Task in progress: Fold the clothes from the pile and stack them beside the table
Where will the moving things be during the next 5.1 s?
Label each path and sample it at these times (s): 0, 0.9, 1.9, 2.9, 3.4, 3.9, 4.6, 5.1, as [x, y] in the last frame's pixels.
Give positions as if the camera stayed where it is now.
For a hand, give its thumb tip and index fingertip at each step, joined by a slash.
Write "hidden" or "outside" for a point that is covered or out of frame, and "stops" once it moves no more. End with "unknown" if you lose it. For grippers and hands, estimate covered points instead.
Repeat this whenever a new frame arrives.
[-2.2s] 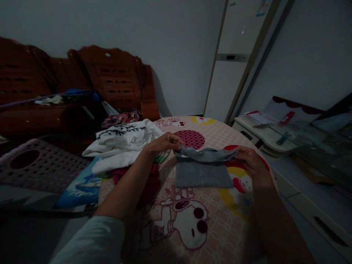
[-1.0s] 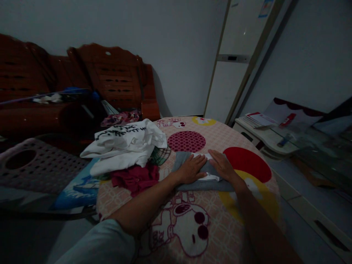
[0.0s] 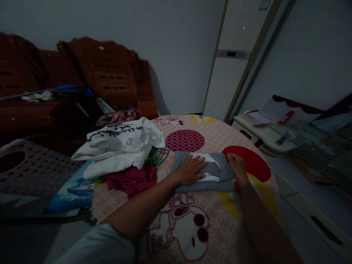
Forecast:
grey shirt with white collar: [203, 172] [204, 172] [203, 172] [202, 172] [202, 171] [201, 172] [214, 158] [244, 147]
left hand: [206, 176]/[209, 163] [182, 148]/[183, 149] [185, 155]/[185, 145] [198, 171]/[199, 158] [177, 149]/[179, 145] [178, 152]/[180, 149] [174, 148]/[177, 146] [177, 150]/[179, 147]
right hand: [227, 154]/[224, 155] [203, 164]/[200, 157] [203, 165]/[199, 158] [211, 158]/[207, 154] [226, 156]/[225, 152] [197, 152]/[201, 154] [213, 142]/[219, 145] [252, 137]/[257, 140]

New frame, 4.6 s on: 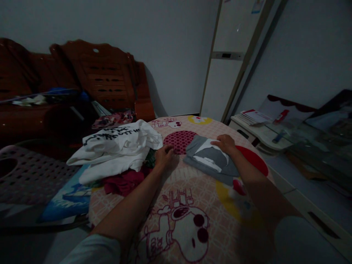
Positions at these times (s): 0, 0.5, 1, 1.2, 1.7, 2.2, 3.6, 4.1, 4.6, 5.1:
grey shirt with white collar: [212, 158] [241, 146] [239, 147] [247, 147] [246, 151] stops
white T-shirt with black lettering: [122, 138] [122, 138] [122, 138] [122, 138] [122, 138] [123, 139] [182, 150] [183, 151] [190, 168] [192, 167]
left hand: [172, 150]/[175, 147] [175, 151]/[177, 149] [176, 153]/[179, 150] [176, 154]/[179, 152] [171, 150]/[174, 149] [142, 149]/[145, 142] [192, 172]/[193, 161] [188, 169]/[193, 165] [208, 192]/[207, 189] [192, 171]/[197, 166]
right hand: [211, 143]/[217, 145] [249, 136]/[254, 139] [241, 140]/[242, 139] [232, 143]/[233, 141] [210, 157]/[209, 153] [210, 157]/[210, 153] [233, 150]/[228, 148] [233, 150]/[228, 148] unknown

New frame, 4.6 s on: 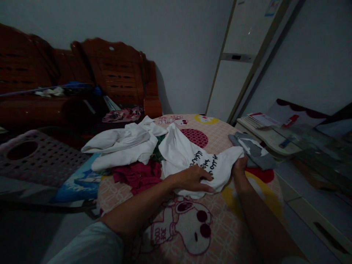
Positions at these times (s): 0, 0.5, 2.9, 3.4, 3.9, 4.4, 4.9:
white T-shirt with black lettering: [196, 162] [197, 163] [199, 160] [195, 159] [206, 174] [200, 141] [200, 140]
left hand: [212, 187]/[211, 184] [197, 167]/[201, 163] [196, 151]/[198, 155] [194, 167]/[193, 159] [200, 173]/[200, 170] [173, 133]/[170, 128] [189, 149]/[181, 156]

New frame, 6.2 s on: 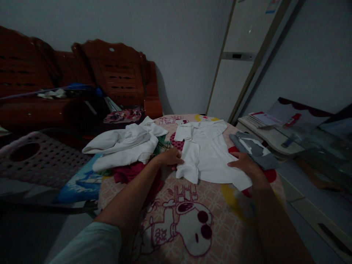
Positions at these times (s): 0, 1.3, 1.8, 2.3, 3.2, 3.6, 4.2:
left hand: [183, 164]/[177, 165] [197, 209]/[193, 211] unknown
right hand: [229, 163]/[227, 155] [203, 165]/[198, 162] [204, 164]/[201, 162] [204, 162]/[201, 162] [205, 161]/[201, 160] [197, 169]/[195, 166] [189, 179]/[196, 182]

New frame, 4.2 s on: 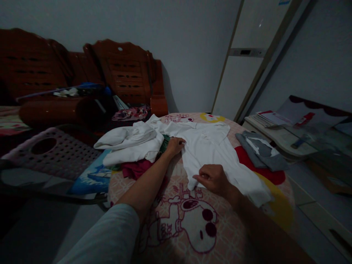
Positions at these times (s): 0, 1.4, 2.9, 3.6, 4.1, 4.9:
left hand: [183, 145]/[185, 142] [181, 139]/[179, 135] [179, 142]/[176, 133] [177, 137]/[173, 129] [176, 135]/[173, 129] unknown
right hand: [194, 177]/[201, 179] [194, 178]/[199, 172] [267, 149]/[265, 145] [218, 156]/[216, 159] [200, 172]/[202, 172] [203, 173]/[198, 166]

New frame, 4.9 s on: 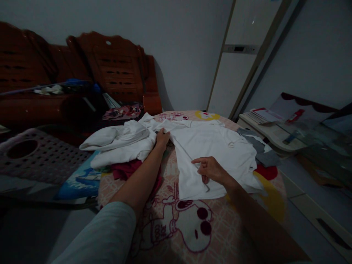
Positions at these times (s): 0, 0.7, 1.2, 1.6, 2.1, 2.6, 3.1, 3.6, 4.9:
white T-shirt with black lettering: [210, 156] [216, 155] stops
right hand: [198, 172]/[192, 165] [212, 174]/[205, 169] [217, 176]/[209, 170] [218, 174]/[220, 175] [216, 183]/[218, 182] [219, 188]/[215, 185] [203, 184]/[203, 183] [208, 185]/[204, 187] [215, 196]/[215, 200]

